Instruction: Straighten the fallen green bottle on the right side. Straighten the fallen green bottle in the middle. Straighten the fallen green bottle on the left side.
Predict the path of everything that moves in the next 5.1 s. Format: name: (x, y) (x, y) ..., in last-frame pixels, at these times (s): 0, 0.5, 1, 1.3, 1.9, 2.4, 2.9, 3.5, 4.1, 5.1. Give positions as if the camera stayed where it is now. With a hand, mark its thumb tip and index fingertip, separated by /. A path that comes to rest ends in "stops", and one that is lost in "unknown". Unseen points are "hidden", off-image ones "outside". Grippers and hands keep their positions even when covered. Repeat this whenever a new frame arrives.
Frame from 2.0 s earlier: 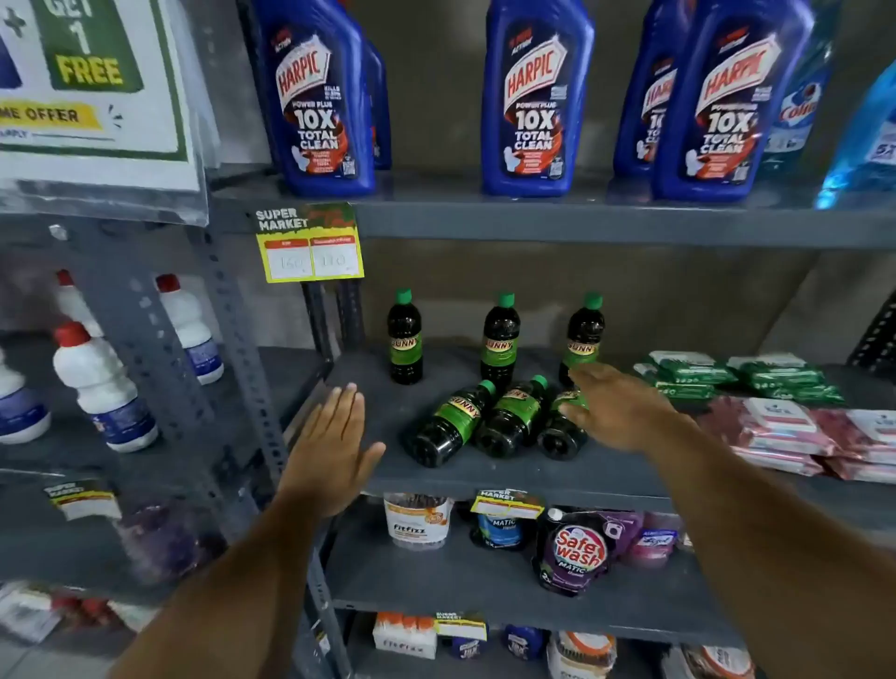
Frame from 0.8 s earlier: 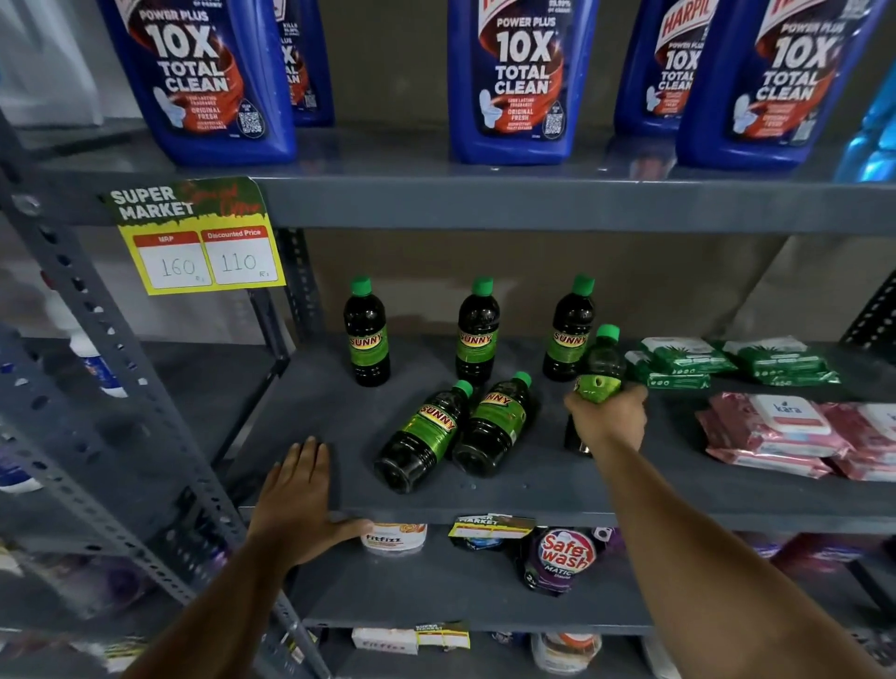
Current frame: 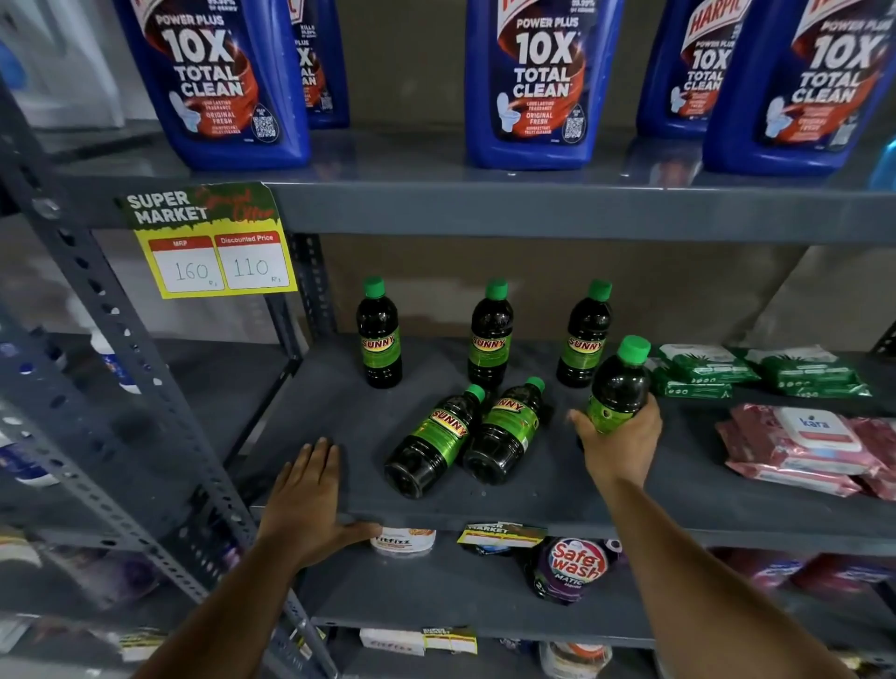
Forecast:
dark bottle with green cap and label: (505, 430) (502, 432) (506, 437) (521, 392) stops
dark bottle with green cap and label: (434, 441) (434, 441) (434, 441) (434, 441) (434, 441) (431, 442) (413, 408) (386, 398) stops
left hand: (384, 526)/(333, 440) (381, 523)/(333, 439) (381, 524)/(333, 438) (381, 523)/(334, 438) (381, 522)/(335, 438) (363, 522)/(328, 435) (364, 523)/(327, 433) (358, 517)/(326, 434) (365, 524)/(326, 432) (368, 539)/(326, 436)
right hand: (569, 415)/(631, 396) (484, 398)/(532, 417) (485, 408)/(509, 424) (493, 393)/(543, 377) (484, 400)/(546, 381) (406, 414)/(452, 434) (384, 412)/(436, 403) (351, 421)/(406, 382) (527, 440)/(593, 440) (563, 449)/(624, 419)

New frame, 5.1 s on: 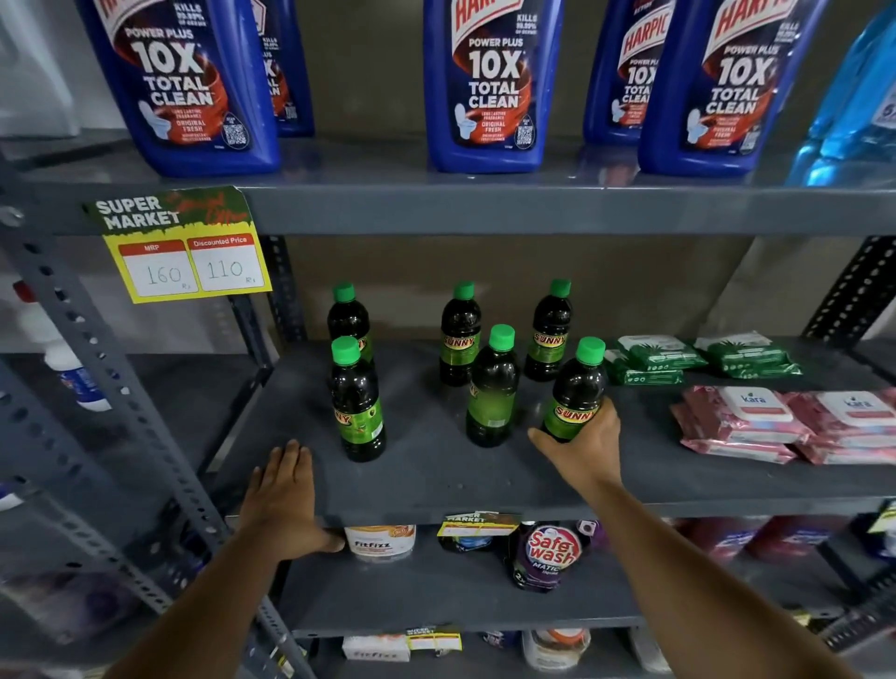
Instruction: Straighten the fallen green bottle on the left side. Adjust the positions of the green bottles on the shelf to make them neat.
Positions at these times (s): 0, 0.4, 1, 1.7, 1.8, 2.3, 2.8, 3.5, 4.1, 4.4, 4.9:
dark bottle with green cap and label: (575, 396) (584, 418) (588, 428) stops
dark bottle with green cap and label: (491, 389) (491, 389) (491, 389) (492, 380) (494, 382) (475, 390) (465, 423) stops
dark bottle with green cap and label: (357, 403) (357, 403) (357, 403) (357, 403) (357, 403) (357, 403) (357, 403) (357, 403) (357, 401) (338, 431) (330, 447)
left hand: (348, 539)/(301, 440) (347, 539)/(302, 440) (345, 539)/(302, 441) (343, 539)/(299, 439) (344, 539)/(302, 440) (343, 539)/(301, 440) (340, 537)/(304, 438) (332, 523)/(293, 435) (319, 524)/(291, 435) stops
right hand: (533, 437)/(587, 406) (550, 469)/(594, 439) (556, 477)/(591, 443) (450, 403)/(515, 383) (457, 403)/(516, 387) (448, 438)/(488, 403) (443, 479)/(473, 441) (366, 538)/(405, 480) (334, 449)/(369, 415) (329, 480)/(348, 444) (323, 514)/(360, 450)

